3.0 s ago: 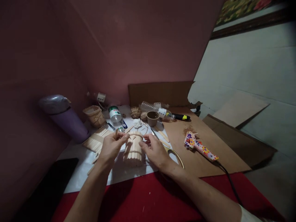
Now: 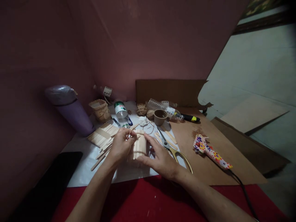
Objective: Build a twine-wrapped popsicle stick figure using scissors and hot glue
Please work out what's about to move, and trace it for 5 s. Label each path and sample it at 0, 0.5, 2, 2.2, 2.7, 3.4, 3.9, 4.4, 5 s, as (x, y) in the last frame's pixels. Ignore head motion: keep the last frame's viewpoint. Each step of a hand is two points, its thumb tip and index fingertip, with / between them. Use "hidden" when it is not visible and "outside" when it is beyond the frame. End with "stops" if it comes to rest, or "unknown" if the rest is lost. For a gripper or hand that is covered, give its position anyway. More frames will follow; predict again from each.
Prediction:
twine-wrapped popsicle stick cylinder: (139, 147) (137, 147) (137, 147) (137, 147) (136, 147) (138, 147) (144, 152) (145, 164) (145, 164)
wooden popsicle stick: hidden hidden (124, 136) (126, 136) (121, 133) (127, 128) (130, 130) (125, 127) (128, 128)
left hand: (136, 136)/(136, 136) (130, 131)/(128, 135) (127, 125)/(129, 126) (129, 127)/(131, 126) (127, 127)/(126, 130) (132, 129)/(131, 131) (136, 130)/(134, 134) (130, 125)/(129, 129) (134, 129)/(133, 130)
right hand: (139, 157)/(142, 133) (139, 157)/(140, 135) (141, 154)/(140, 139) (141, 155)/(140, 139) (142, 155)/(139, 140) (144, 155)/(139, 139) (144, 148)/(147, 135) (171, 151)/(173, 156) (173, 161)/(175, 150)

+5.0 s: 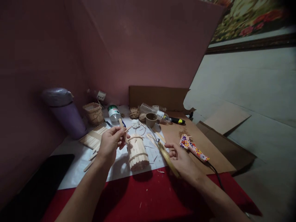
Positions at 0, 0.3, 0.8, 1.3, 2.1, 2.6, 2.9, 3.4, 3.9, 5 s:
gold-handled scissors: (161, 148) (160, 151) (154, 152) (154, 153) (153, 155) (154, 157) (156, 161) (157, 162) stops
wooden popsicle stick: (123, 128) (123, 129) (129, 131) (136, 142) (137, 150) (138, 152) (140, 155) (142, 157) (143, 163) (143, 164)
left hand: (128, 128)/(127, 130) (128, 130)/(127, 130) (133, 130)/(132, 135) (140, 138)/(137, 145) (141, 138)/(139, 147) (143, 137)/(141, 147) (146, 139)/(145, 150) (147, 141)/(147, 153) (150, 144)/(149, 157) (149, 146)/(149, 157)
right hand: (162, 156)/(164, 148) (163, 150)/(154, 156) (153, 159)/(147, 155) (155, 158)/(144, 154) (155, 163)/(143, 156) (151, 166)/(143, 158) (150, 173)/(146, 163) (152, 177)/(144, 161) (158, 176)/(147, 162) (148, 177)/(147, 162)

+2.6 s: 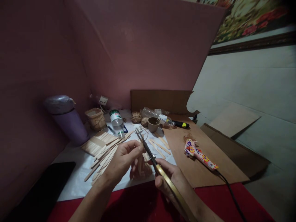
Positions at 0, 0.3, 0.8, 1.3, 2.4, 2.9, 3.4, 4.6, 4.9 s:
gold-handled scissors: (158, 167) (160, 171) (161, 173) (163, 175) (161, 173) (167, 169) (162, 162) stops
wooden popsicle stick: (140, 162) (143, 165) (145, 167) (146, 174) (146, 175) (141, 158) (122, 137) hidden hidden
left hand: (145, 145)/(143, 156) (148, 147)/(147, 160) (149, 149)/(150, 163) (153, 153)/(153, 167) (152, 155)/(152, 167) (145, 146)/(145, 155) (127, 137)/(126, 136) (149, 131)/(149, 132) (147, 125)/(146, 128)
right hand: (155, 180)/(146, 168) (154, 187)/(149, 173) (155, 192)/(147, 171) (163, 192)/(150, 172) (151, 191)/(150, 172) (155, 174)/(156, 165) (169, 169)/(166, 164) (168, 172)/(164, 159) (169, 170)/(165, 162)

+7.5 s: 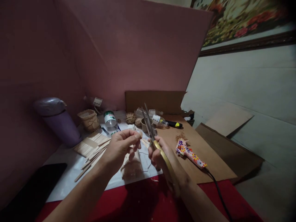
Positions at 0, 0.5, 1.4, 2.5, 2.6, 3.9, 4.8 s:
gold-handled scissors: (155, 143) (159, 168) (160, 175) (160, 177) (161, 177) (180, 161) (164, 180)
small cut piece of popsicle stick: (141, 137) (145, 145) (149, 149) (150, 153) (151, 153) (162, 182) (149, 152)
left hand: (143, 135)/(140, 141) (146, 142)/(144, 148) (151, 147)/(149, 155) (152, 152)/(150, 162) (153, 153)/(151, 162) (162, 177)/(161, 194) (151, 149)/(147, 158)
right hand: (146, 152)/(149, 141) (161, 180)/(149, 169) (156, 196)/(150, 174) (149, 193)/(151, 176) (150, 192)/(150, 176) (165, 171)/(165, 155) (164, 198)/(151, 179)

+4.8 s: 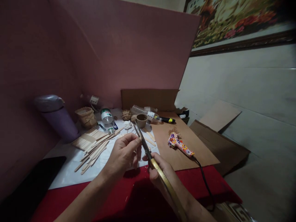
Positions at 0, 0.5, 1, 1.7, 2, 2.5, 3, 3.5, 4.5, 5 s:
gold-handled scissors: (153, 161) (152, 159) (153, 160) (153, 161) (150, 161) (151, 159) (151, 157) (160, 142) (150, 140) (152, 134)
small cut piece of popsicle stick: (141, 140) (143, 139) (145, 141) (145, 141) (142, 141) (142, 143) (143, 144) (146, 149) (136, 144) (136, 143)
left hand: (143, 138)/(139, 145) (145, 137)/(142, 144) (146, 139)/(144, 148) (147, 139)/(144, 148) (144, 140)/(141, 149) (144, 141)/(141, 149) (144, 142)/(142, 151) (144, 155)/(147, 159) (136, 147)/(136, 152) (136, 140)/(135, 147)
right hand: (150, 170)/(143, 163) (146, 166)/(143, 162) (149, 166)/(143, 161) (142, 169)/(143, 162) (139, 168)/(140, 160) (143, 167)/(141, 161) (142, 161)/(144, 157) (149, 146)/(152, 139) (138, 142)/(140, 134) (142, 135)/(140, 132)

